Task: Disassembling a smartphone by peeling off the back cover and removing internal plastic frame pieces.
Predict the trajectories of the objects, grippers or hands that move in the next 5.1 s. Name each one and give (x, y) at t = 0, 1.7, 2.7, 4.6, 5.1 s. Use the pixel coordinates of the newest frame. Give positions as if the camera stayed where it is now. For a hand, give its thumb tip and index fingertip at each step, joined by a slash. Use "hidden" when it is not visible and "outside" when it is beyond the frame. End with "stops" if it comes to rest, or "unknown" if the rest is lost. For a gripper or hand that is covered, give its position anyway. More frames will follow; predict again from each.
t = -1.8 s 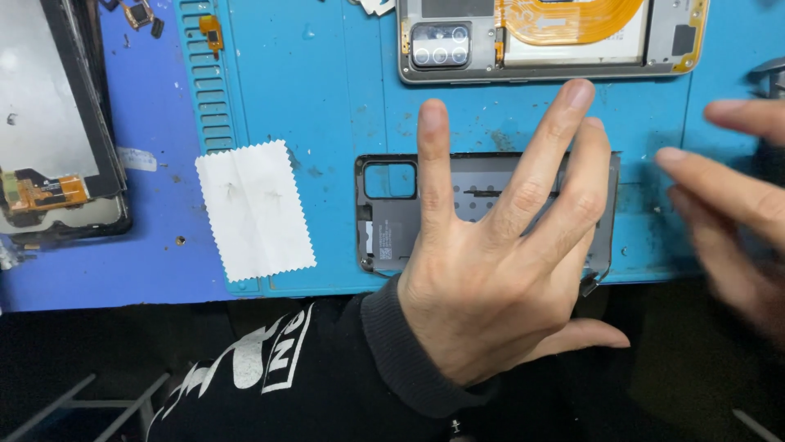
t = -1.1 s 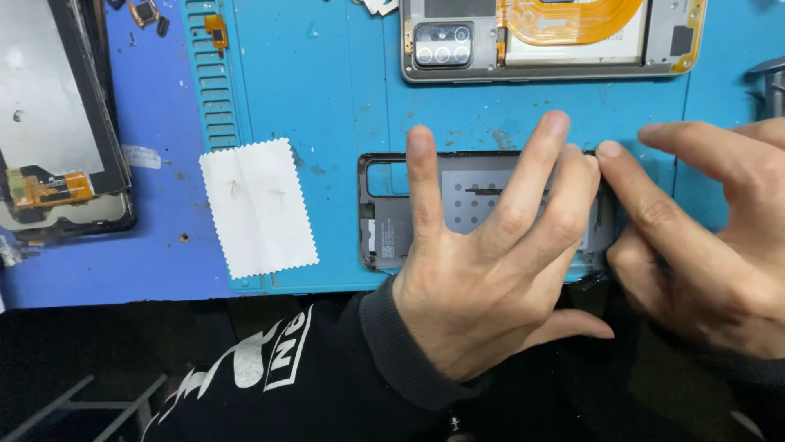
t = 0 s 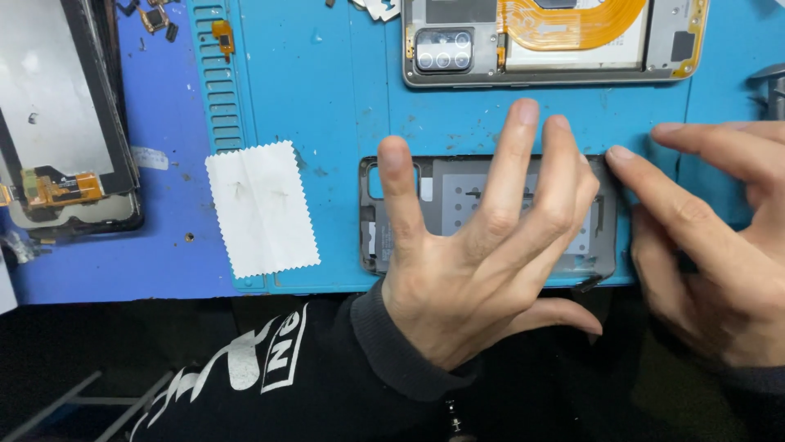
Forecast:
left hand: (580, 327)/(543, 179) (618, 345)/(560, 171) (552, 330)/(542, 250) (449, 400)/(470, 373) (412, 319)/(419, 303)
right hand: (645, 206)/(617, 167) (724, 264)/(724, 212) (683, 236)/(643, 197) (686, 197)/(633, 180) unknown

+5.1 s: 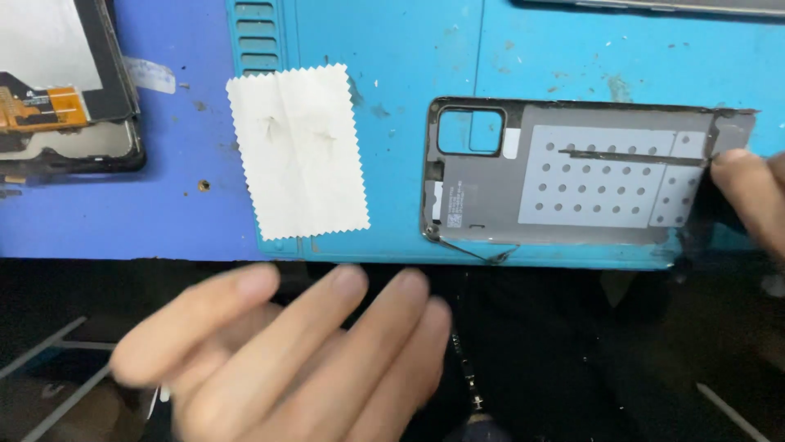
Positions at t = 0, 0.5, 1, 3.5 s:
left hand: (443, 314)/(450, 293) (432, 292)/(464, 283) (583, 298)/(610, 247) (568, 283)/(593, 231)

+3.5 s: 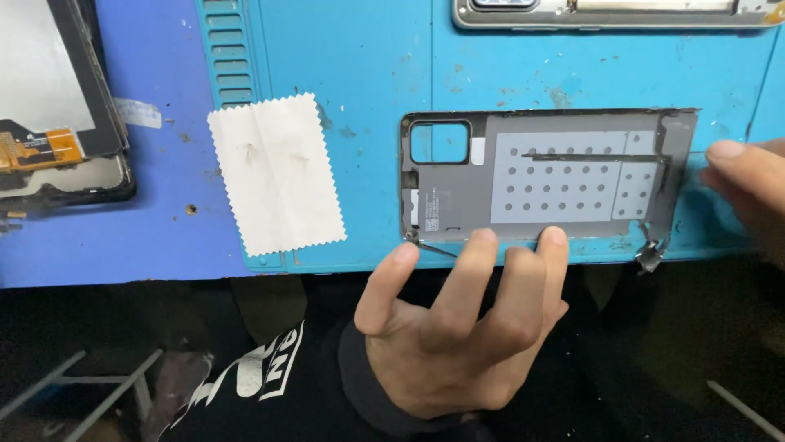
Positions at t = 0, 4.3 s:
left hand: (539, 292)/(559, 243) (618, 439)/(627, 406)
right hand: (710, 156)/(718, 186) (666, 338)/(667, 391)

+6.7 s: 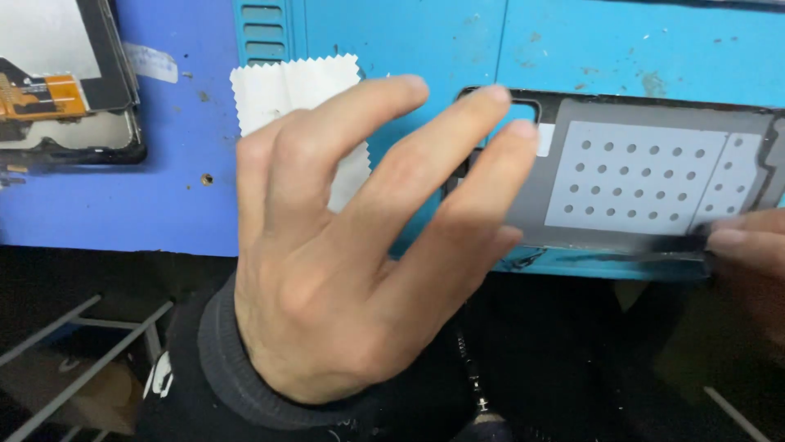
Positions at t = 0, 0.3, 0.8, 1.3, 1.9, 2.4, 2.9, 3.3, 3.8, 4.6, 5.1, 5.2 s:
gray phone back cover: (616, 172) (607, 175) (612, 174) (610, 181) (608, 164) (615, 158) (615, 158) (615, 158) (615, 158) (615, 158) (600, 186) (605, 187)
thin black and white adhesive strip: (669, 257) (664, 255) (635, 249) (628, 241) (655, 227) (708, 237) outside outside outside (682, 237) (631, 251) (630, 249)
left hand: (479, 214)/(517, 130) (517, 249)/(552, 108) (531, 266)/(595, 67) (535, 269)/(594, 119) (513, 245)/(601, 101) (660, 328)/(749, 295) outside outside outside (506, 302)/(530, 177) (486, 280)/(526, 127) (493, 289)/(528, 118)
right hand: (720, 266)/(718, 235) (714, 256)/(719, 235) (683, 306)/(686, 263) (683, 272)/(682, 249) (710, 232)/(701, 219) (719, 236)/(759, 208) outside outside outside (719, 248)/(726, 230) (681, 260)/(683, 250) (682, 257)/(683, 248)

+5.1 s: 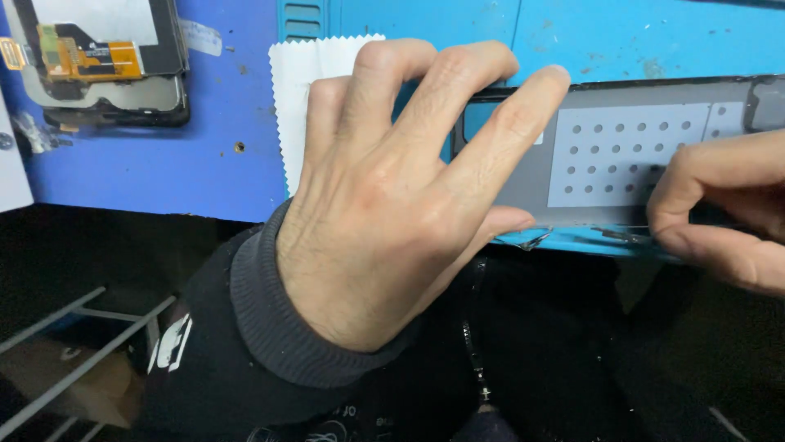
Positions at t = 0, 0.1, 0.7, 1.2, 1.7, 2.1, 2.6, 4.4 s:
gray phone back cover: (613, 155) (618, 154) (622, 144) (640, 150) (641, 154) (644, 158) (643, 153) (641, 137)
thin black and white adhesive strip: (638, 237) (637, 236) (651, 230) (651, 239) (650, 248) (640, 243) (642, 233) hidden
left hand: (504, 236)/(552, 80) (510, 243)/(555, 69) (510, 215)/(560, 58) (365, 132)/(364, 54) (370, 155)/(374, 114) (369, 152)/(374, 116) (370, 146)/(378, 115) (472, 171)/(563, 110)
right hand: (687, 246)/(688, 236) (687, 243)/(688, 235) (699, 244)/(707, 226) unknown

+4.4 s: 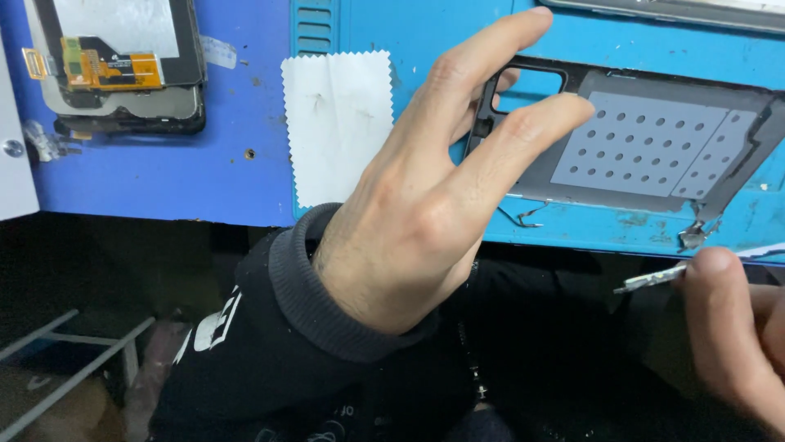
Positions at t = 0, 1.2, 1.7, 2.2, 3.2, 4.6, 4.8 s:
gray phone back cover: (617, 141) (619, 123) (616, 122) (604, 127) (616, 129) (628, 128) (631, 127)
thin black and white adhesive strip: hidden (606, 209) (605, 212) (628, 216) (609, 210) (602, 204) (602, 207)
left hand: (472, 173)/(551, 117) (494, 180)/(542, 163) (500, 183)/(545, 161) (501, 184)/(548, 152) (503, 185)/(522, 177) (482, 189)/(482, 211) (489, 184)/(488, 208)

